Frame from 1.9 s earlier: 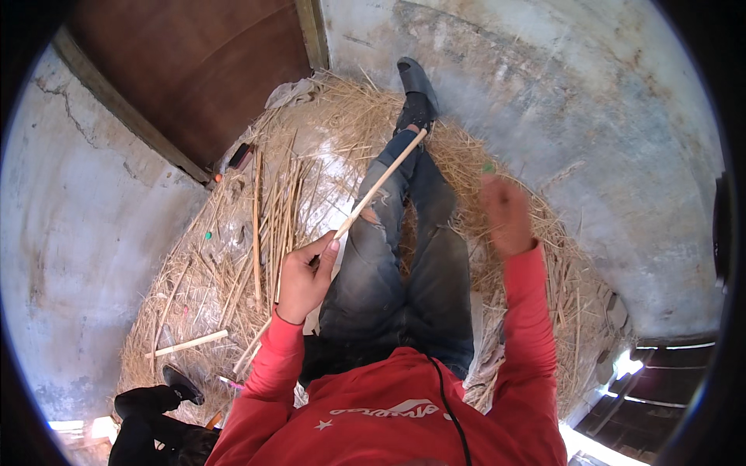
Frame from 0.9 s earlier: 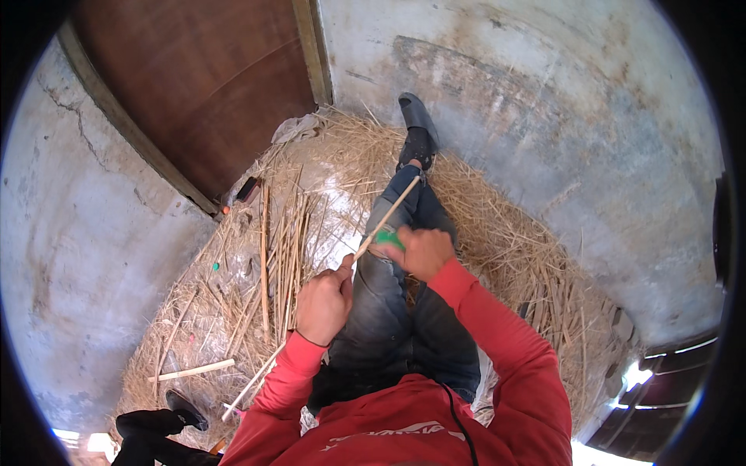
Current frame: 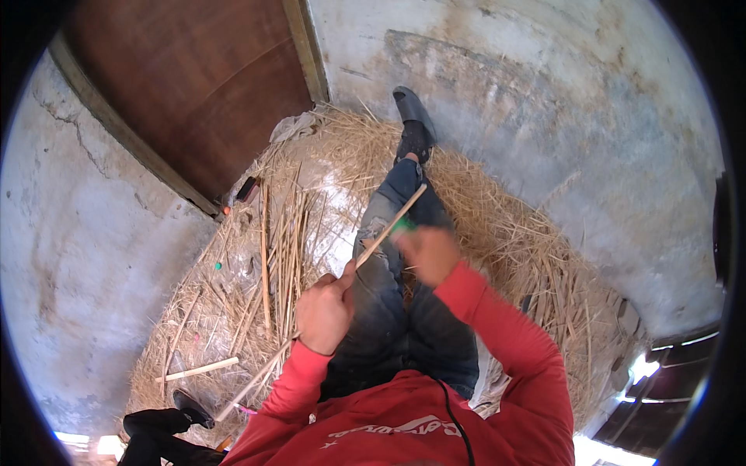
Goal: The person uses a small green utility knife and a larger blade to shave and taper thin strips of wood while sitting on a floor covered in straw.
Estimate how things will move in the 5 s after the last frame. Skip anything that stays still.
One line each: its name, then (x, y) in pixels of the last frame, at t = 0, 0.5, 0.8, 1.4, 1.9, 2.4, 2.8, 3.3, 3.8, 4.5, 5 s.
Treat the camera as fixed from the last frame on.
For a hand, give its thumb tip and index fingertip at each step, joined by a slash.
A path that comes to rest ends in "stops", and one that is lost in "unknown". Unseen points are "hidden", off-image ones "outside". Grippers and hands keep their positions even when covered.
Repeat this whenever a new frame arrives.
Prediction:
long pale wood strip: (360, 261) (368, 259) (365, 265) (380, 272) (371, 284) (360, 278) (383, 273) (379, 267) (378, 270) (381, 260) (380, 262)
green utility knife: (403, 226) (443, 226) (418, 224) (409, 264) (438, 223) (486, 206) (433, 223) (407, 255) (401, 273) (395, 267) (394, 265)
left hand: (343, 288)/(352, 269) (352, 284)/(360, 262) (347, 290)/(357, 269) (376, 286)/(374, 273) (365, 302)/(361, 287) (355, 300)/(360, 283) (374, 292)/(385, 283) (380, 283)/(382, 260) (389, 277)/(389, 255) (391, 271)/(378, 254) (389, 268)/(379, 268)
right hand: (418, 231)/(432, 241) (441, 236)/(444, 244) (426, 234)/(434, 245) (406, 271)/(417, 273) (436, 224)/(447, 233) (463, 208)/(463, 206) (401, 241)/(403, 233) (402, 266)/(410, 266) (398, 282)/(411, 279) (400, 277)/(408, 276) (401, 267)/(409, 272)

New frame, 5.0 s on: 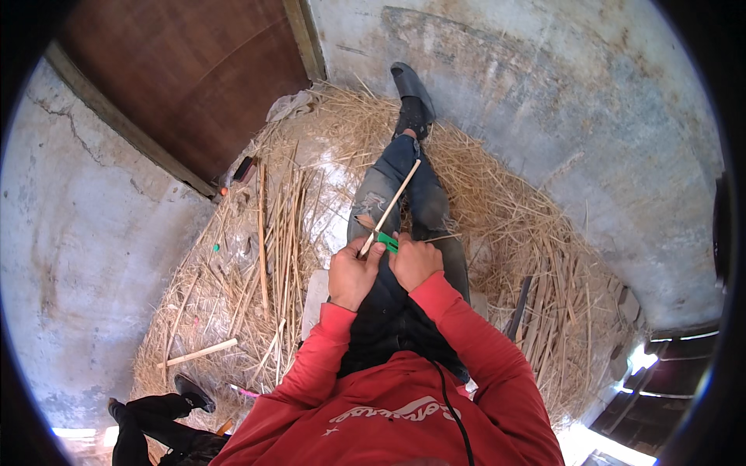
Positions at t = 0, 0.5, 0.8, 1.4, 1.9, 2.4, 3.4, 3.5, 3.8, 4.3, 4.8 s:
long pale wood strip: (372, 238) (373, 246) (370, 233) (380, 270) (376, 232) (375, 240) (370, 235) (371, 235) (373, 235) (383, 246) (393, 289)
green utility knife: (387, 241) (472, 177) (403, 236) (461, 178) (389, 239) (472, 184) (430, 217) (420, 227) (392, 226) (435, 212) (435, 204)
left hand: (381, 244)/(371, 244) (368, 259)/(377, 263) (364, 242)/(377, 237) (368, 278)/(377, 275) (369, 247)/(368, 240) (369, 255)/(377, 250) (361, 244)/(379, 237) (362, 242)/(381, 235) (366, 251)/(379, 242) (372, 254)/(387, 255) (377, 283)/(386, 301)
right hand: (394, 243)/(403, 248) (465, 184)/(472, 189) (407, 240)/(417, 243) (455, 188)/(464, 195) (399, 244)/(405, 242) (462, 189)/(467, 193) (426, 223)/(434, 232) (411, 234)/(422, 242) (398, 222)/(413, 233) (426, 221)/(433, 224) (465, 172)/(469, 191)

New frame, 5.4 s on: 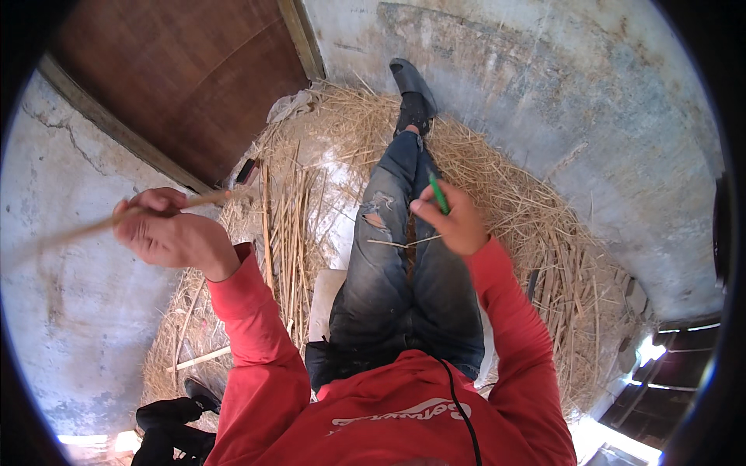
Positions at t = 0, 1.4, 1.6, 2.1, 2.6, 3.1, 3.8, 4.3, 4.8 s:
long pale wood strip: (120, 217) (423, 188) (399, 175) (395, 163) (382, 153) (407, 158) (374, 182) (411, 212) (407, 223)
green utility knife: (438, 193) (448, 173) (400, 230) (388, 225) (480, 166) (402, 213) (401, 232) (401, 243) (379, 269)
left hand: (124, 219)/(136, 190) (376, 259)/(395, 242) (369, 246)/(384, 224) (372, 253)/(379, 235) (360, 239)/(370, 217) (383, 251)/(380, 226) (325, 302)/(342, 291) (362, 278)/(361, 283) (361, 288)/(353, 287)
right hand: (417, 204)/(425, 205) (432, 169)/(438, 176) (394, 239)/(408, 238) (386, 233)/(404, 227) (476, 171)/(478, 181) (401, 215)/(419, 220) (557, 140)/(552, 159) (395, 248)/(409, 257) (375, 273)/(391, 281)

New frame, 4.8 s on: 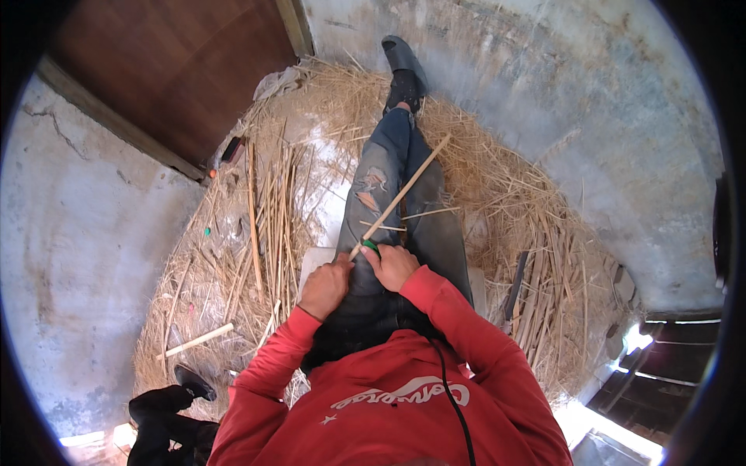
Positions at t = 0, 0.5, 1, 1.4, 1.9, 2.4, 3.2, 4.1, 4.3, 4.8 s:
long pale wood strip: (397, 199) (376, 219) (359, 262) (368, 227) (392, 207) (386, 251) (377, 247) (398, 189) (398, 192) (394, 201)
green utility knife: (368, 246) (364, 249) (447, 183) (431, 194) (409, 209) (407, 210) (412, 207) (387, 227) (377, 249) (369, 252)
left hand: (350, 266)/(342, 264) (324, 292)/(316, 291) (282, 341)/(276, 338) (303, 312)/(300, 312) (333, 276)/(327, 261) outside/(348, 465) outside/(368, 441) (358, 256)/(357, 250) (364, 257)/(359, 251) (351, 266)/(349, 257)
right hand: (364, 250)/(380, 259) (356, 255)/(374, 260) (440, 189)/(450, 195) (498, 149)/(501, 164) (393, 216)/(409, 216) (399, 219)/(398, 218) (399, 204)/(393, 205) (383, 233)/(389, 240) (374, 254)/(387, 262) (363, 259)/(380, 261)

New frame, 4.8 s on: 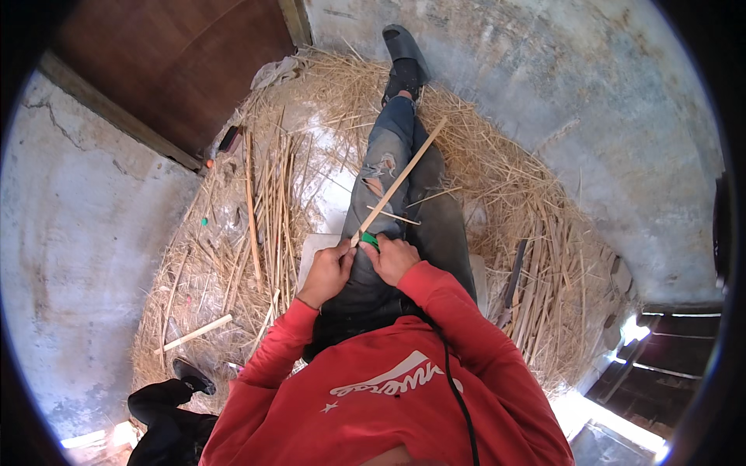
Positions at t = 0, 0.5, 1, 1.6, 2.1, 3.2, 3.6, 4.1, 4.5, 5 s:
long pale wood strip: (395, 186) (371, 223) (293, 230) (372, 152) (376, 157) (402, 184) (376, 229) (361, 128) (410, 113) (433, 206)
green utility knife: (369, 239) (417, 184) (420, 190) (424, 196) (479, 220) (371, 244) (414, 194) (465, 135) (384, 200) (390, 198)
left hand: (352, 252)/(350, 244) (312, 309)/(310, 300) (271, 302)/(281, 299) (318, 264)/(327, 257) (329, 260)/(339, 255) (360, 253)/(362, 244) (317, 311)/(317, 300) (327, 245)/(326, 230) (365, 218)/(357, 204) (328, 306)/(330, 291)
right hand: (364, 245)/(381, 248) (409, 187)/(423, 196) (537, 151)/(541, 160) (416, 205)/(422, 198) (467, 231)/(472, 211) (368, 251)/(383, 260) (407, 200)/(414, 214) (458, 145)/(462, 159) (381, 206)/(400, 210) (535, 127)/(534, 142)

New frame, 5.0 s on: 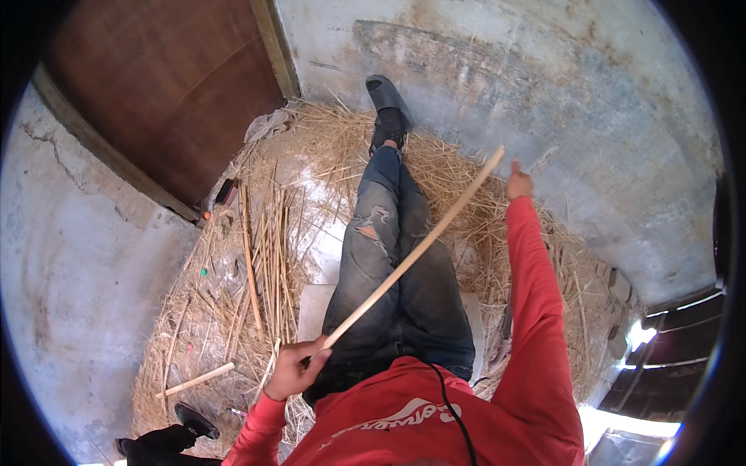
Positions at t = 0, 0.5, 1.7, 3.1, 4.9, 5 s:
long pale wood strip: (417, 252) (383, 166) (383, 204) (363, 307) (363, 281) (362, 283)
green utility knife: (377, 249) (383, 246) (401, 227) hidden (407, 246) (414, 245)
left hand: (326, 352)/(327, 338) (353, 270)/(348, 257) (352, 282)/(348, 270) (292, 394)/(291, 381) (354, 296)/(351, 284) (354, 297)/(354, 289)
right hand: (511, 160)/(512, 175) (377, 254)/(392, 261) (398, 234)/(407, 240) (440, 202)/(447, 215) (400, 248)/(409, 238) (402, 251)/(414, 246)

